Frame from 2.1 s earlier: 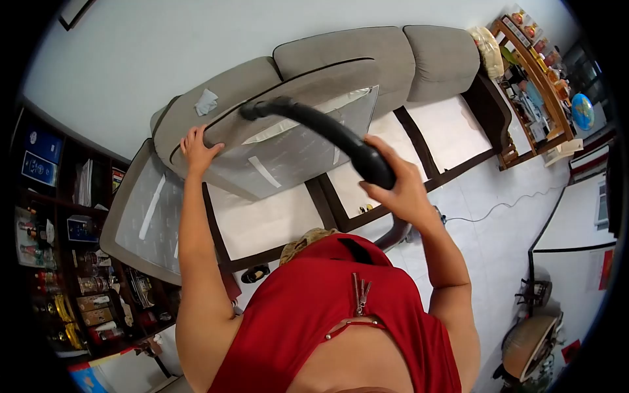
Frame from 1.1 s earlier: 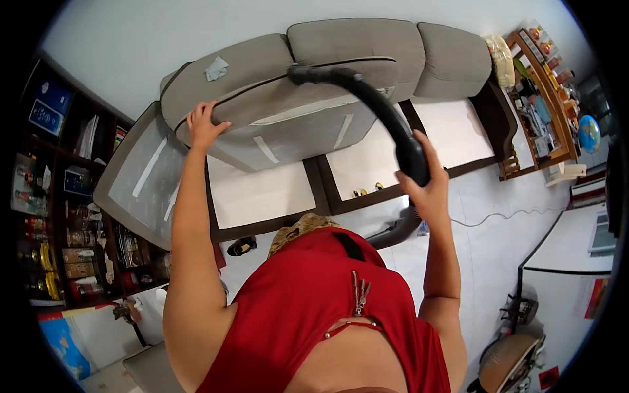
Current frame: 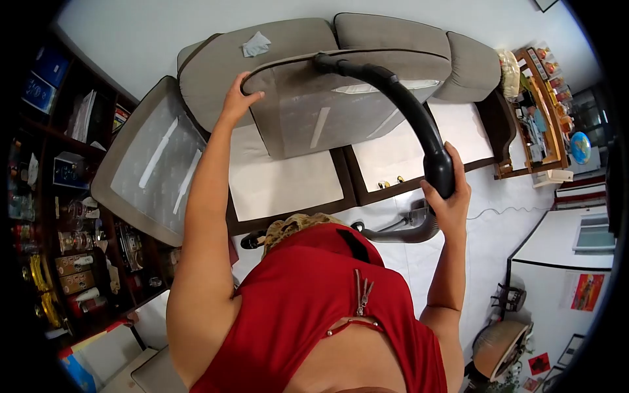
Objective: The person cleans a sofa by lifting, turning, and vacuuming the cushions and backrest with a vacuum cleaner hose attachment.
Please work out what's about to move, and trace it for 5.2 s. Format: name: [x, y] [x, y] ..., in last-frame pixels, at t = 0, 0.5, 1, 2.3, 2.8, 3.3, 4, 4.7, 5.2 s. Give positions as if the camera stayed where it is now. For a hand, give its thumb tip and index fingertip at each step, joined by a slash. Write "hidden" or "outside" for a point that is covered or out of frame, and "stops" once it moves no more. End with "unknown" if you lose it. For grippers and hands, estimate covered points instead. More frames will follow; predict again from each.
grey sofa seat cushion: [339, 103] [342, 100] [342, 105] [353, 94] [386, 97] [380, 102] [368, 97] [359, 81] [354, 82]
black vacuum hose with brush nozzle: [413, 108] [344, 127] [432, 119] [477, 146] [486, 129] [513, 142] [494, 143] [473, 122] [424, 101]
left hand: [261, 94]/[250, 75] [258, 97]/[248, 74] [257, 96]/[246, 74] [250, 86]/[245, 65] [339, 86]/[340, 51] [316, 98]/[315, 62] [310, 85]/[316, 50] [299, 57]/[304, 29] [296, 54]/[300, 28]
right hand: [425, 185]/[445, 144] [378, 192]/[389, 148] [434, 206]/[459, 169] [459, 186]/[477, 172] [477, 170]/[495, 151] [502, 171]/[513, 160] [482, 170]/[493, 162] [462, 153]/[477, 143] [431, 144]/[444, 124]

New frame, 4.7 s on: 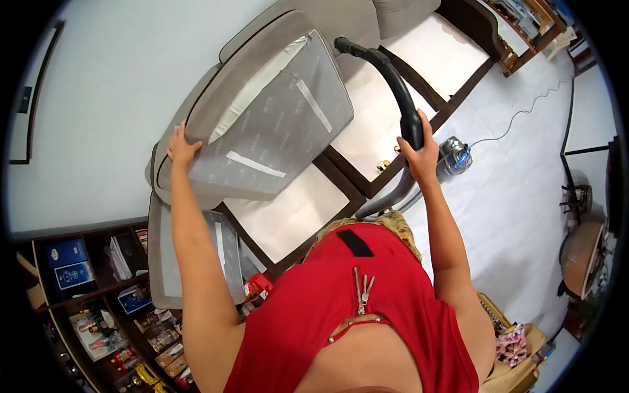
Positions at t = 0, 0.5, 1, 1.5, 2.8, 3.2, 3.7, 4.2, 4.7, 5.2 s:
grey sofa seat cushion: [267, 113] [266, 115] [266, 120] [270, 119] [285, 129] [305, 130] [335, 130] [339, 132] [280, 119] [288, 121]
black vacuum hose with brush nozzle: [396, 84] [299, 125] [304, 115] [373, 76] [451, 85] [454, 103] [450, 118] [447, 134] [458, 106] [453, 100]
left hand: [199, 145]/[183, 120] [197, 141]/[182, 118] [199, 144]/[184, 120] [202, 153]/[186, 130] [219, 188]/[197, 165] [249, 166]/[225, 134] [332, 84]/[331, 43] [331, 72]/[330, 36] [158, 65]/[146, 49] [216, 188]/[202, 189]
right hand: [401, 139]/[418, 109] [342, 166]/[339, 134] [340, 166]/[342, 127] [387, 140]/[402, 104] [451, 136]/[459, 110] [456, 149]/[454, 134] [451, 157]/[450, 144] [445, 173]/[449, 158] [461, 159]/[466, 137] [466, 172]/[470, 137]

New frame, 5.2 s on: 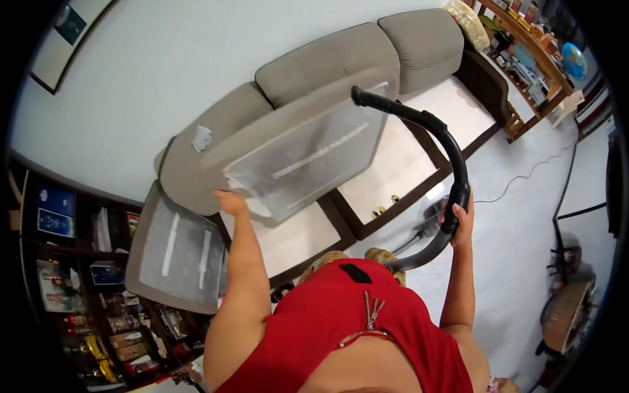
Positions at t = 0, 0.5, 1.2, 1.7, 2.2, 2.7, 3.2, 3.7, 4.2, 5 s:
grey sofa seat cushion: [305, 147] [298, 154] [296, 159] [287, 164] [282, 170] [292, 174] [303, 180] [309, 176] [310, 165] [312, 174]
black vacuum hose with brush nozzle: [450, 145] [299, 147] [305, 139] [257, 148] [258, 143] [301, 116] [287, 143] [393, 121] [421, 117] [392, 124]
left hand: [225, 189]/[212, 187] [230, 190]/[211, 181] [234, 191]/[218, 182] [234, 191]/[214, 180] [233, 189]/[212, 178] [239, 203]/[216, 191] [257, 217]/[222, 202] [247, 209]/[221, 190] [247, 187]/[224, 166] [251, 210]/[229, 187]
right hand: [454, 205]/[461, 179] [337, 203]/[337, 158] [355, 228]/[362, 166] [305, 202]/[297, 151] [305, 221]/[300, 150] [356, 171]/[352, 111] [348, 198]/[326, 135] [443, 181]/[434, 129] [461, 200]/[465, 144] [438, 193]/[436, 140]

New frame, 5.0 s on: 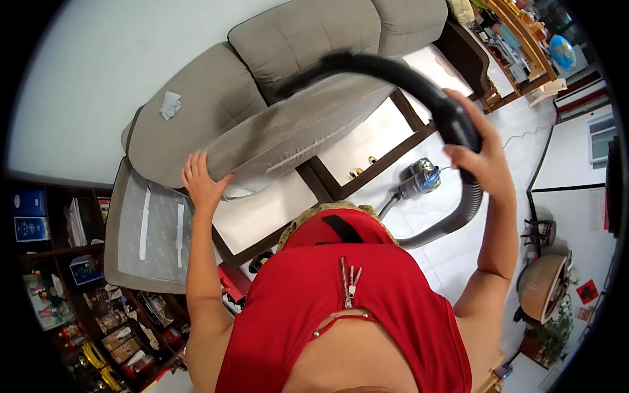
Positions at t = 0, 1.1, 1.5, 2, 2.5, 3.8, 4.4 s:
grey sofa seat cushion: [295, 133] [295, 129] [289, 130] [297, 130] [300, 135] [291, 119] [292, 112]
black vacuum hose with brush nozzle: [401, 76] [347, 117] [429, 86] [330, 110] [465, 80] [380, 104] [318, 145]
left hand: [229, 176]/[204, 152] [222, 166]/[199, 143] [221, 167]/[197, 144] [224, 167]/[201, 144] [230, 190]/[205, 169] [208, 154]/[187, 134] [207, 149]/[187, 129]
right hand: [449, 150]/[445, 97] [402, 180]/[394, 120] [459, 152]/[463, 107] [388, 168]/[379, 111] [489, 139]/[494, 103] [412, 165]/[419, 121] [367, 192]/[356, 149]

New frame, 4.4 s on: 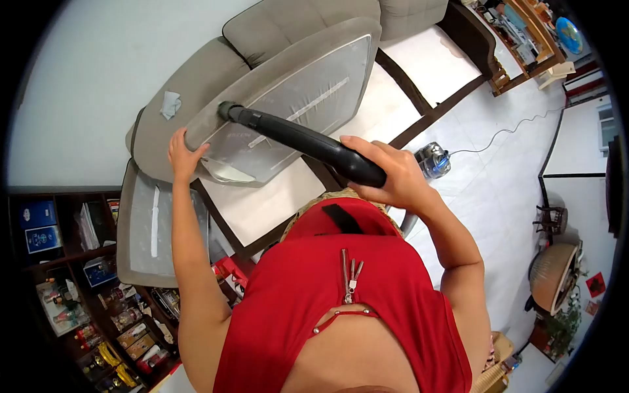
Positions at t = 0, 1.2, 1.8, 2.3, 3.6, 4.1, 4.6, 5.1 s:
grey sofa seat cushion: [290, 103] [275, 101] [271, 100] [276, 96] [303, 113] [326, 123] [341, 139] [341, 145]
black vacuum hose with brush nozzle: [307, 140] [338, 120] [348, 112] [303, 144] [448, 95] [470, 109] [509, 121] [509, 127]
left hand: [206, 146]/[185, 129] [194, 136]/[180, 114] [190, 137]/[178, 115] [189, 139]/[178, 117] [211, 182]/[197, 159] [253, 198]/[231, 169] [274, 207]/[256, 177] [276, 211]/[265, 184]
right hand: [362, 187]/[347, 142] [383, 164]/[378, 140] [386, 153]/[381, 129] [352, 170]/[339, 148] [467, 154]/[477, 123] [490, 173]/[499, 134] [520, 179]/[528, 145] [525, 179]/[530, 146]

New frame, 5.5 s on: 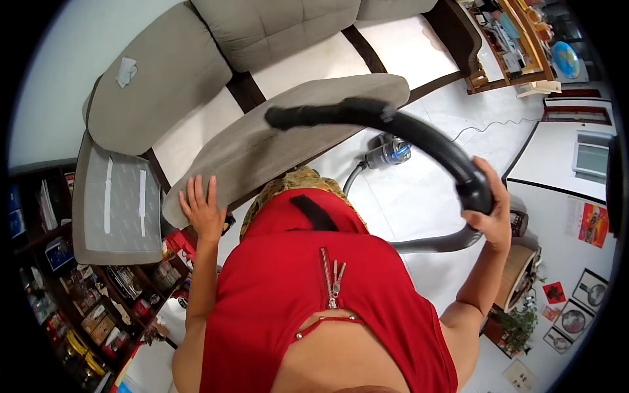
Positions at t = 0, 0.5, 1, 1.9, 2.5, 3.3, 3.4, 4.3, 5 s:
grey sofa seat cushion: [280, 138] [275, 133] [259, 141] [252, 149] [255, 152] [260, 128] [258, 127] [260, 78] [303, 57]
black vacuum hose with brush nozzle: [428, 140] [485, 113] [413, 100] [415, 65] [305, 100] [498, 87] [498, 88] [471, 75] [470, 56]
left hand: [223, 205]/[213, 178] [223, 202]/[214, 176] [222, 200]/[215, 184] [225, 206]/[228, 200] [218, 196]/[224, 189] [203, 182]/[201, 172] [199, 179]/[197, 168] [176, 120]/[159, 100] [283, 67]/[285, 24]
right hand: [466, 218]/[472, 159] [507, 188]/[519, 148] [469, 176]/[471, 120] [472, 116]/[465, 68] [397, 160]/[364, 85] [517, 138]/[521, 111] [518, 140]/[522, 115] [478, 134]/[489, 106] [488, 101]/[486, 75]

